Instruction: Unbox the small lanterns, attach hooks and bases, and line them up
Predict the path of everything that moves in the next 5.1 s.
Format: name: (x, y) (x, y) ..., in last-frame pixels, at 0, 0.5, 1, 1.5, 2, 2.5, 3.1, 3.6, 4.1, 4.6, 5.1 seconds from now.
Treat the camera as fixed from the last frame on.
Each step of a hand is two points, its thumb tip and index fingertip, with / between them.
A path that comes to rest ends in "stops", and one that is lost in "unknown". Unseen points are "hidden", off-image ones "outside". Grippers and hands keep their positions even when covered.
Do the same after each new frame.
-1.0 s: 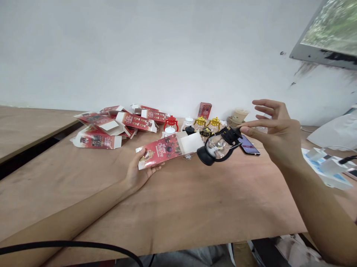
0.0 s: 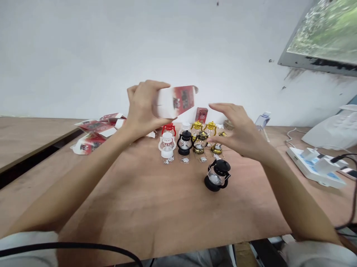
red printed cardboard lantern box: (176, 101) (191, 106) (193, 116) (192, 115) (187, 112) (184, 106) (178, 115) (178, 113) (177, 108) (177, 106) (189, 107)
left hand: (178, 118)/(171, 88) (200, 129)/(200, 85) (188, 118)/(187, 110) (186, 118)/(185, 111) (182, 104)/(176, 109) (180, 102)/(175, 105) (174, 108)/(178, 99) (173, 107)/(176, 98) (175, 101)/(174, 90) (174, 103)/(177, 93) (173, 98)/(181, 83)
right hand: (207, 137)/(207, 109) (201, 115)/(199, 86) (204, 120)/(196, 105) (204, 120)/(194, 105) (193, 121)/(185, 95) (191, 117)/(189, 110) (192, 122)/(190, 132) (189, 123)/(192, 130) (190, 123)/(193, 128) (187, 127)/(189, 131) (209, 107)/(207, 115)

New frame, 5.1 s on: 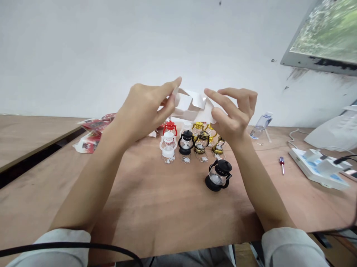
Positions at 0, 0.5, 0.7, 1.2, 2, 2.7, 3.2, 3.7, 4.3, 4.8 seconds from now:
red printed cardboard lantern box: (191, 106) (191, 116) (193, 120) (191, 117) (131, 115) (133, 116) stops
small black lantern: (218, 175) (218, 175) (218, 175) (218, 175) (218, 175) (218, 175) (220, 175) (202, 166) (178, 174) (178, 174)
left hand: (174, 97)/(183, 83) (174, 97)/(191, 98) (173, 99)/(193, 102) (178, 102)/(182, 108) (129, 119)/(130, 113) (159, 97)/(168, 92) (211, 190)/(215, 165) (201, 182)/(196, 167) (174, 184)/(173, 171) (173, 173)/(168, 173)
right hand: (210, 106)/(208, 115) (189, 119)/(191, 92) (195, 113)/(189, 99) (198, 112)/(190, 103) unknown

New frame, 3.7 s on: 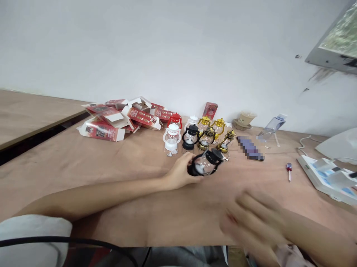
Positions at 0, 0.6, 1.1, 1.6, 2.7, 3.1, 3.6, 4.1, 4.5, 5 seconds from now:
small black lantern: (205, 163) (180, 169) (180, 169) (181, 168) hidden (183, 189) (176, 185) (174, 179) stops
thin metal wire hook: hidden (194, 167) (198, 168) (201, 159) (213, 159) (244, 140) hidden hidden hidden hidden
left hand: (203, 180)/(199, 164) (175, 179)/(175, 166) (175, 167)/(169, 166) (176, 164)/(170, 165) unknown

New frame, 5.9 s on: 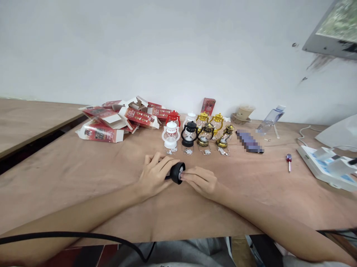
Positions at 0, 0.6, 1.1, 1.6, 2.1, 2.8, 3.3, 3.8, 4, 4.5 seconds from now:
small white base cover: (181, 173) (180, 167) (180, 168) (241, 131) hidden hidden hidden hidden hidden hidden
right hand: (187, 179)/(181, 179) (183, 173)/(179, 173) (186, 174)/(184, 177) (241, 137)/(241, 137) (228, 137)/(226, 138) (236, 132)/(236, 128) (184, 173)/(187, 174) (182, 172)/(183, 173) stops

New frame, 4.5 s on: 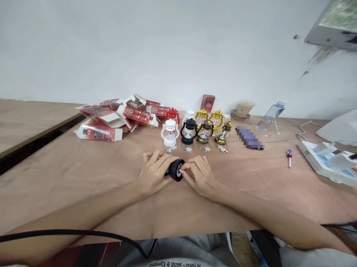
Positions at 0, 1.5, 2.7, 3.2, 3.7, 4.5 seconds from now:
left hand: (178, 170)/(178, 159) (178, 170)/(178, 160) (177, 167)/(177, 159) (176, 166)/(175, 157) stops

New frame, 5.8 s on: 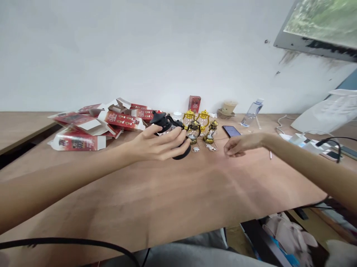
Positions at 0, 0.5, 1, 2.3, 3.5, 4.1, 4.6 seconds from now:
small black lantern: (170, 134) (185, 190) (186, 190) hidden (212, 117) stops
left hand: (174, 142)/(186, 144) (187, 205)/(192, 230) (183, 215)/(185, 226) (189, 218)/(204, 194) (189, 217)/(203, 194) (188, 219)/(203, 195) (185, 212)/(200, 189)

